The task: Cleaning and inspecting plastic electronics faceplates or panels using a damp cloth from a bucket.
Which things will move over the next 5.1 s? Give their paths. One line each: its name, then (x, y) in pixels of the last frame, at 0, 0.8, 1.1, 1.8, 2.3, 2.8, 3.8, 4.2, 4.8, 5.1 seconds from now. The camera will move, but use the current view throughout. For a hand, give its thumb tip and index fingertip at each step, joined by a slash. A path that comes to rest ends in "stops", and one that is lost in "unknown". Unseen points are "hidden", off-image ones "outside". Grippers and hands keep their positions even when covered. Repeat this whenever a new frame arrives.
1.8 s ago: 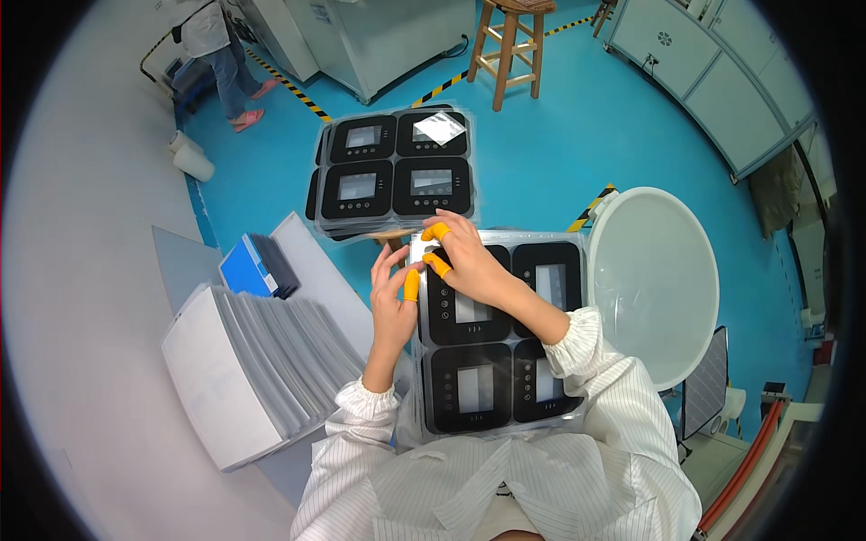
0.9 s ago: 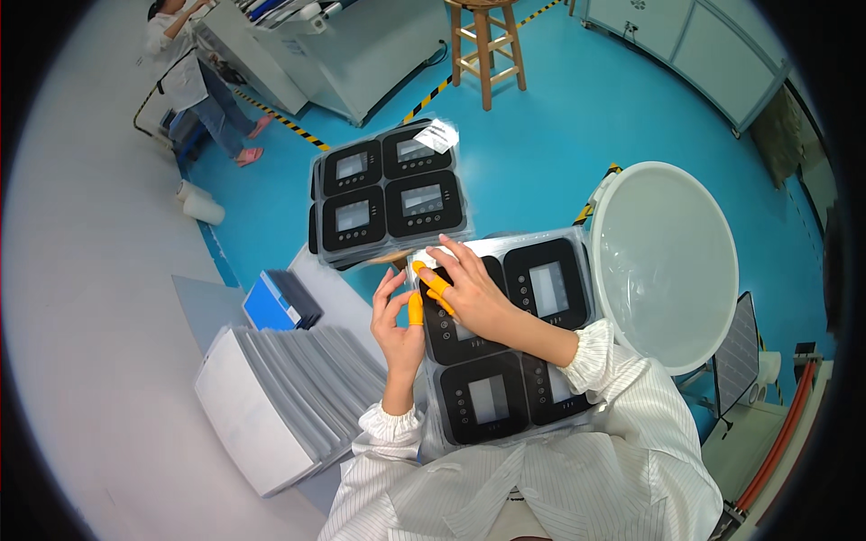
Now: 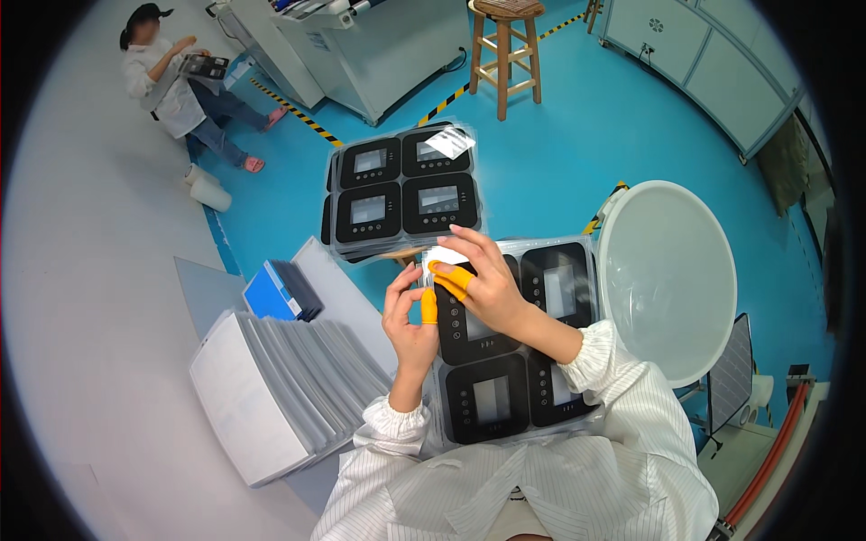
plastic sheet of four black faceplates: (521, 345) (419, 268) (305, 182) (360, 171) (391, 154) (418, 165) (424, 171) (406, 167) (360, 174) (375, 133)
clear protective film: (514, 338) (484, 252) (688, 300) (642, 310) (621, 323) (622, 315) (642, 309) stops
left hand: (433, 294)/(431, 291) (277, 248)/(293, 241) (229, 241)/(231, 226) (237, 219)/(243, 204) (257, 201)/(267, 186) (273, 198)/(285, 185) (286, 201)/(296, 185) (287, 223)/(295, 205) (288, 249)/(288, 231) (315, 220)/(314, 206)
right hand: (454, 285)/(443, 271) (590, 295)/(575, 291) (762, 286)/(756, 273) (646, 323)/(642, 319) (658, 301)/(662, 289) (632, 321)/(639, 308) (665, 324)/(665, 320) (670, 295)/(671, 285) (663, 298)/(663, 286) (660, 300)/(660, 288)

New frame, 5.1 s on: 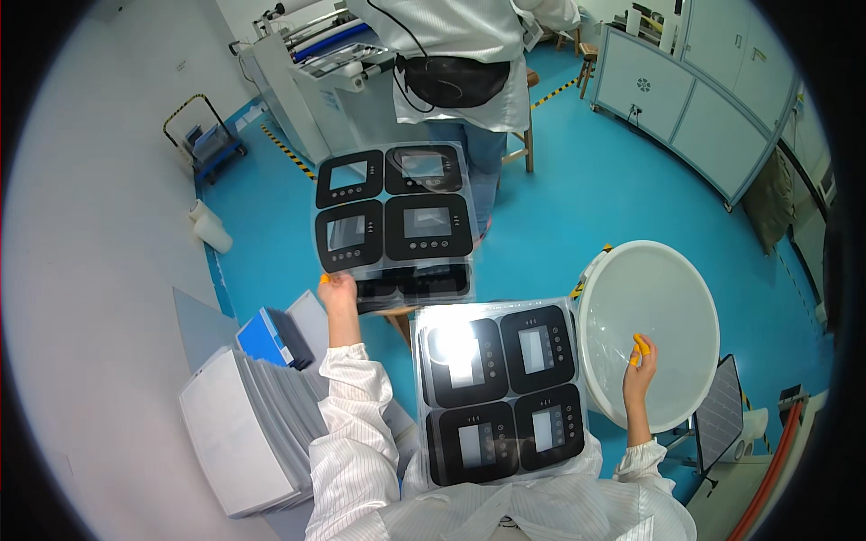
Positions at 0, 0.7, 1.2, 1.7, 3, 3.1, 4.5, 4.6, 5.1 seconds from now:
plastic sheet of four black faceplates: (386, 197) (390, 240) (373, 269) stops
plastic sheet of four black faceplates: (511, 398) (511, 398) (511, 398) (511, 398) (512, 394) (509, 390) (377, 194) (378, 195) (394, 189)
clear protective film: hidden hidden hidden hidden (492, 381) (487, 378) (620, 370) (622, 370) (588, 375)
left hand: (322, 271)/(323, 258) (336, 292)/(333, 286) (344, 301)/(323, 290) (413, 353)/(416, 335) (422, 315)/(439, 317) (406, 304)/(421, 309) (277, 235)/(281, 219) (280, 235)/(283, 220) (292, 234)/(295, 217)
right hand: (639, 352)/(639, 341) (633, 347)/(632, 334) (580, 327)/(575, 313) (443, 337)/(431, 317) (455, 345)/(451, 339) (462, 354)/(456, 354) (659, 365)/(656, 363) (673, 354)/(667, 352) (640, 358)/(640, 343)

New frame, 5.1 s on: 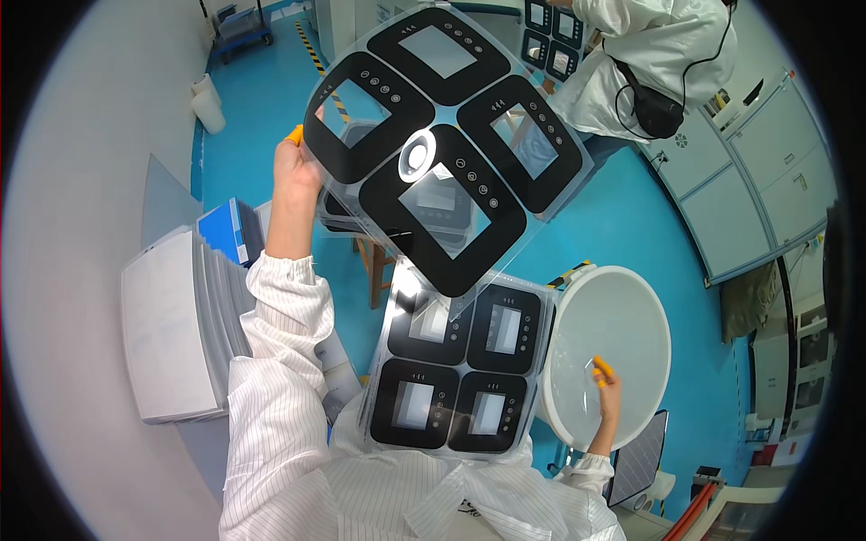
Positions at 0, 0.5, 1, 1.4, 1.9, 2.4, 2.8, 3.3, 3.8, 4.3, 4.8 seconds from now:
plastic sheet of four black faceplates: (445, 115) (438, 116) (439, 108) (428, 114) (422, 117) (407, 168) stops
clear protective film: (585, 375) (574, 369) (636, 396) (586, 381) (587, 368) stops
left hand: (304, 124)/(315, 107) (300, 130)/(311, 118) (307, 135)/(318, 121) (306, 143)/(315, 127) (322, 158)/(328, 145) (309, 182)/(319, 175) (320, 209)/(300, 195) (374, 247)/(379, 233) (413, 284)/(421, 263) (419, 285)/(424, 263) (411, 256)/(426, 265)
right hand: (594, 375)/(597, 361) (583, 384)/(583, 386) (643, 405)/(649, 406) (560, 411)/(561, 401) (591, 376)/(593, 368) (584, 368)/(584, 360) (601, 353)/(598, 346) (561, 313)/(560, 302) (443, 286)/(447, 241) (447, 284)/(447, 265) (446, 321)/(440, 312)

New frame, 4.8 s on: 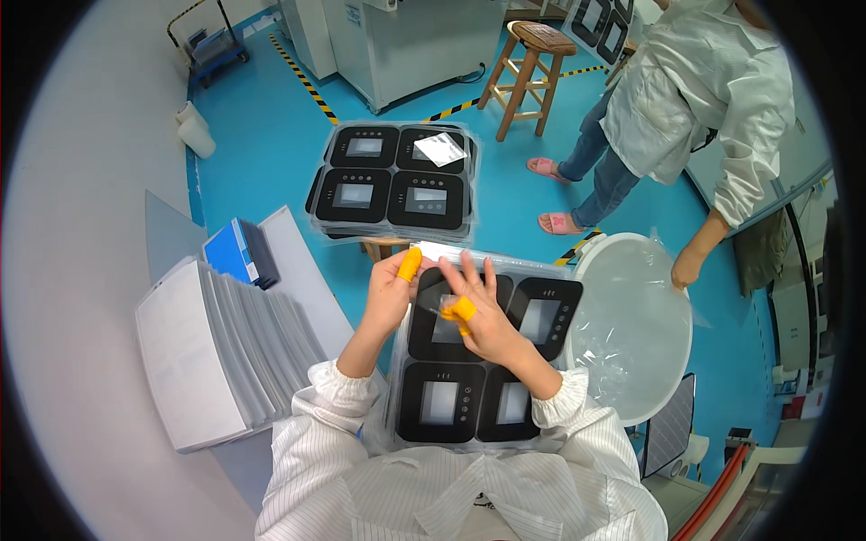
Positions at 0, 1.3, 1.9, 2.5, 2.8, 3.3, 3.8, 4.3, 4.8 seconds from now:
plastic sheet of four black faceplates: (487, 361) (360, 128) (369, 135) (344, 124) (346, 92) (326, 108) (324, 141) stops
clear protective film: (480, 345) (590, 347) (603, 334) stops
left hand: (414, 254)/(431, 261) (234, 140)/(243, 124) (252, 126)/(264, 115) (257, 132)/(270, 124) (270, 150)/(278, 136) (282, 183)/(282, 172) (293, 216)/(268, 213) (350, 237)/(355, 220) (368, 262)/(377, 241)
right hand: (458, 316)/(450, 308) (579, 397)/(580, 380) (608, 391)/(605, 383) (628, 359)/(627, 355) (630, 357)/(646, 348) (648, 361)/(667, 352) (636, 334)/(649, 318) (565, 288)/(571, 261) (513, 269)/(513, 245)

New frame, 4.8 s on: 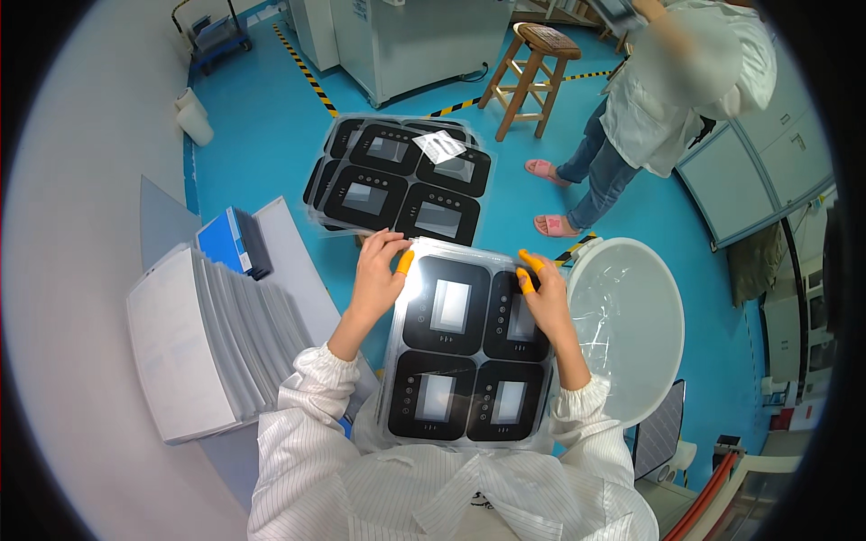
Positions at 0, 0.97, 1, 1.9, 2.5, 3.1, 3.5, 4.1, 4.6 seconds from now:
plastic sheet of four black faceplates: (413, 180) (395, 169) (396, 170) (404, 177) stops
clear protective film: hidden hidden hidden hidden hidden hidden hidden (475, 352) (465, 336)
left hand: (396, 264)/(405, 244) (397, 245)/(409, 246) (397, 244)/(410, 245) (395, 245)/(402, 252) (393, 249)/(402, 254) (395, 274)/(406, 250) (401, 270)/(412, 246) (411, 260)/(413, 236) (418, 254)/(432, 252)
right hand: (525, 275)/(526, 254) (481, 191)/(484, 177) (481, 192)/(485, 177) (431, 274)/(421, 255) (430, 277)/(419, 258) (432, 268)/(431, 252) (430, 262)/(434, 242) (445, 262)/(443, 244) (458, 315)/(455, 304)

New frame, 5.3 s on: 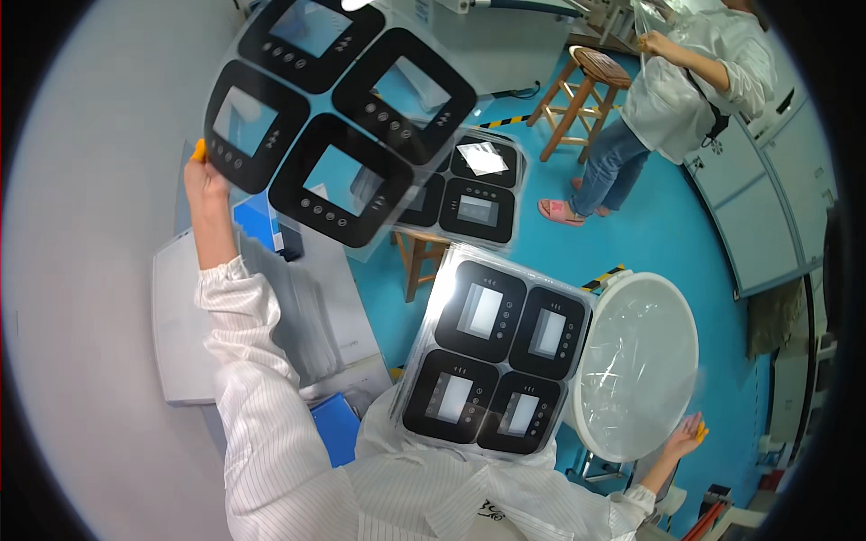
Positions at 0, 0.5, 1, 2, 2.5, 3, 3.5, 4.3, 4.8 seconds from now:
plastic sheet of four black faceplates: (321, 103) (403, 107) (446, 124) (472, 121) (466, 124) (446, 92) (439, 77) (430, 127) (430, 127)
clear protective film: (670, 392) (632, 379) (623, 375) (623, 377) (619, 374) (629, 366) stops
left hand: (206, 139)/(213, 132) (258, 115)/(268, 101) (282, 101)/(298, 89) (300, 96)/(315, 82) (292, 93)/(309, 78) (299, 113)/(314, 100) (336, 141)/(338, 130) (335, 175)/(292, 153) (395, 225)/(411, 203)
right hand: (705, 425)/(703, 415) (616, 423)/(613, 397) (609, 384)/(611, 381) (606, 394)/(623, 387) (614, 398)/(612, 395) (593, 393)/(595, 383) (632, 394)/(633, 384) (662, 359)/(663, 344) (543, 295)/(544, 267)

